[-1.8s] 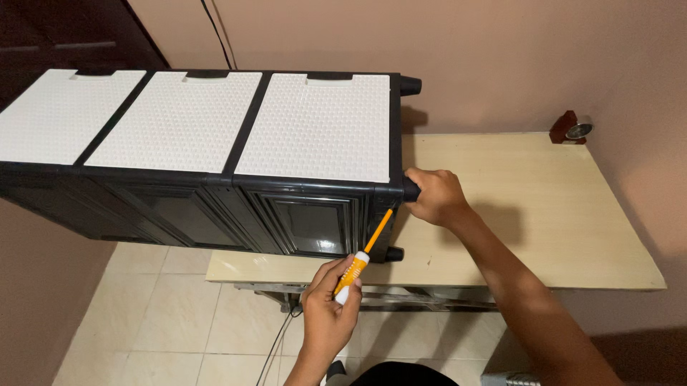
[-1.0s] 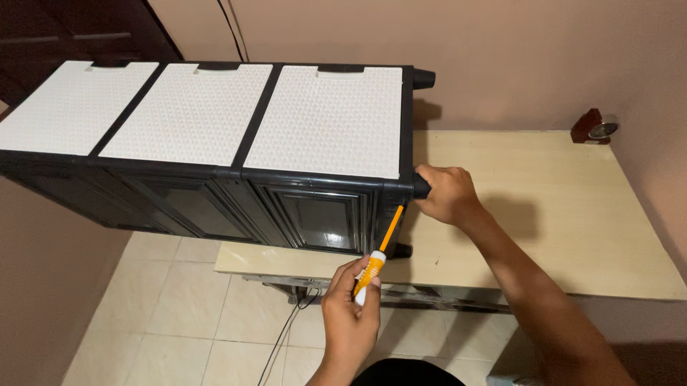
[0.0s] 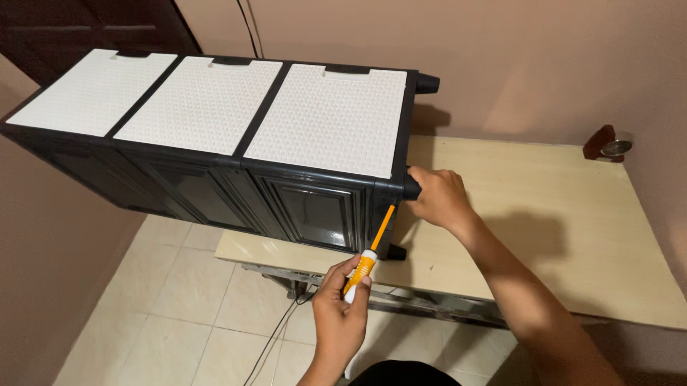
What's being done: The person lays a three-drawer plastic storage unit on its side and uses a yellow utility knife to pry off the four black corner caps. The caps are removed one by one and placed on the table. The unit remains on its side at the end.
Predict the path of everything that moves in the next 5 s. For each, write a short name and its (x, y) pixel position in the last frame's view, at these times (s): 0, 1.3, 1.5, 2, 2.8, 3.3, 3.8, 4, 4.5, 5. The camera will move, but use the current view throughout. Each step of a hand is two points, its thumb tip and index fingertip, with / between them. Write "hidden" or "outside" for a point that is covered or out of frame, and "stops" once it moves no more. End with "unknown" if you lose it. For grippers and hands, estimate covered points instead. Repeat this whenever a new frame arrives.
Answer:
yellow and white screwdriver: (368, 256) (373, 256) (374, 252) (374, 248) (372, 254) (373, 250) (384, 245) (384, 250) (379, 253) (379, 254)
left hand: (364, 280)/(360, 261) (370, 275)/(368, 258) (371, 273)/(368, 256) (371, 267)/(366, 251) (367, 271)/(361, 256) (369, 266)/(361, 251) (385, 261)/(377, 252) (388, 269)/(380, 258) (378, 271)/(372, 258) (378, 271)/(372, 257)

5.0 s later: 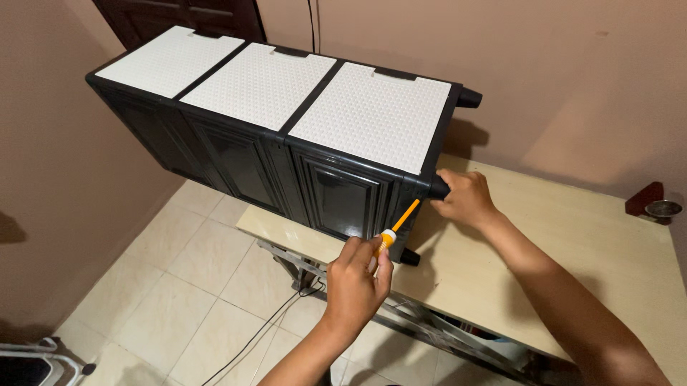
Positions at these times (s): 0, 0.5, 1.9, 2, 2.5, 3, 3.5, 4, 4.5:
black and white three-drawer plastic storage unit: (275, 134) (275, 134) (275, 134) (261, 130) (260, 124) (257, 127) (261, 128) (268, 132) (268, 132)
yellow and white screwdriver: (388, 236) (386, 235) (394, 135) (404, 123) (418, 118) (418, 121) (413, 118) (411, 113) (410, 111)
left hand: (383, 251)/(380, 238) (382, 249)/(380, 237) (382, 161)/(380, 139) (390, 146)/(391, 121) (405, 139)/(408, 116) (403, 143)/(406, 120) (403, 140)/(403, 117) (403, 135)/(401, 114) (400, 136)/(398, 113)

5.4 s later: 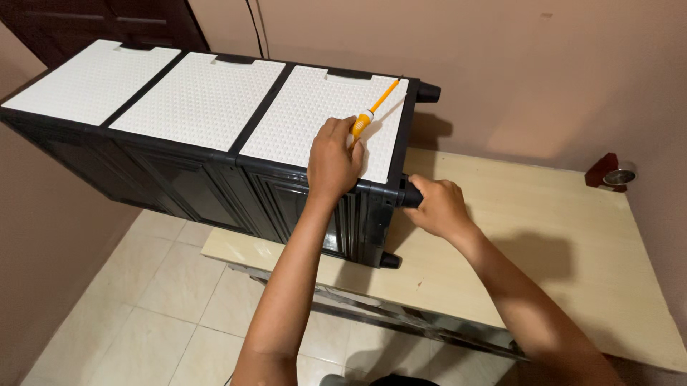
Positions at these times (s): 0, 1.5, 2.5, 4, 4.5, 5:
black and white three-drawer plastic storage unit: (216, 149) (215, 148) (227, 149) (232, 147) (211, 144) (197, 147)
black plastic corner cap foot: (410, 194) (408, 195) (466, 239) hidden (516, 291) (516, 291)
right hand: (407, 206)/(406, 188) (406, 207)/(407, 187) (476, 253)/(461, 238) (492, 268)/(515, 245) (414, 257)/(429, 230) (387, 233)/(400, 213)

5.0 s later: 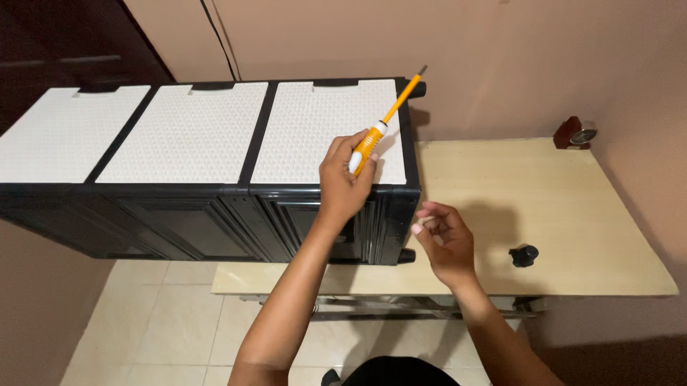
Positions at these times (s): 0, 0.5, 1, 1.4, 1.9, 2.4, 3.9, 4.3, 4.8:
black and white three-drawer plastic storage unit: (211, 174) (211, 174) (211, 174) (211, 174) (211, 174) (211, 174) (189, 138) (169, 153) (152, 175)
yellow and white screwdriver: (380, 128) (433, 218) (464, 237) (438, 240) (440, 213) (429, 116) (419, 130) (409, 171) (407, 214)
left hand: (373, 153)/(368, 130) (416, 240)/(417, 214) (386, 255)/(367, 222) (331, 253)/(309, 233) (249, 239)/(221, 225) (228, 146)/(205, 127) (305, 71)/(268, 52) (281, 91)/(250, 85) (259, 119)/(225, 103)
right hand: (416, 226)/(424, 204) (430, 237)/(424, 227) (459, 249)/(450, 238) (425, 244)/(423, 235) (419, 210)/(423, 196) (418, 124)/(429, 125) (397, 130)/(421, 150) (389, 164)/(408, 181) (387, 203)/(403, 213)

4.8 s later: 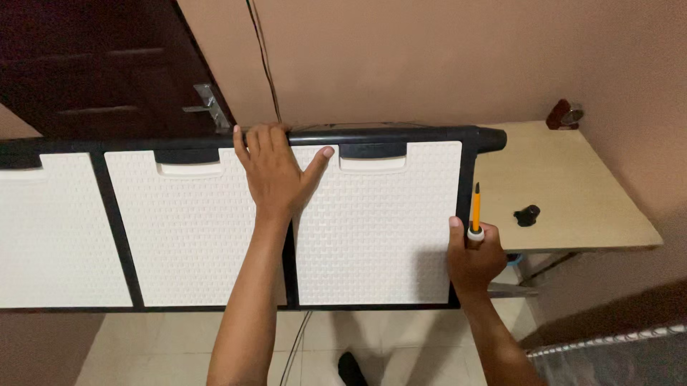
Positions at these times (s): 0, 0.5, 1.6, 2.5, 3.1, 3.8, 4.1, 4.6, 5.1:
black and white three-drawer plastic storage unit: (231, 220) (230, 226) (247, 201) (253, 199) (252, 203) (258, 198) stops
yellow and white screwdriver: (476, 232) (479, 274) (467, 267) (477, 283) (523, 321) (478, 283) (440, 255) (435, 240) (448, 227)
left hand: (333, 147)/(289, 130) (339, 208)/(290, 181) (358, 239)/(315, 216) (359, 247)/(320, 223) (365, 255)/(321, 224) (463, 323)/(461, 291) (416, 281)/(419, 257) (411, 262)/(423, 240) (426, 245)/(412, 209)
right hand: (454, 221)/(469, 229) (458, 262)/(472, 267) (451, 262)/(462, 262) (464, 277)/(470, 271) (529, 317)/(522, 305) (466, 284)/(464, 271) (494, 265)/(495, 255) (490, 239)/(486, 219) (488, 235)/(476, 221)

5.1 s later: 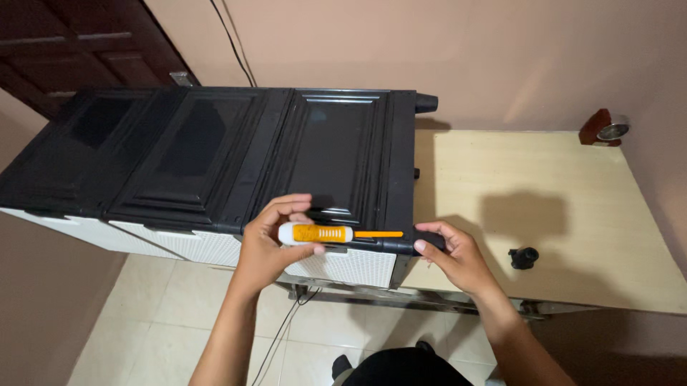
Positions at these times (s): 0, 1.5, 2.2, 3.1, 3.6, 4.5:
yellow and white screwdriver: (347, 234) (354, 204) (360, 207) (364, 211) stops
left hand: (320, 249)/(312, 211) (326, 159)/(322, 168) (342, 166)/(333, 174) (349, 174)/(338, 181) (348, 180)/(336, 186) (343, 176)/(332, 183)
right hand: (419, 246)/(416, 229) (422, 230)/(417, 234) (423, 235)/(417, 237) (429, 232)/(420, 247) (440, 233)/(427, 240) (436, 227)/(425, 236)

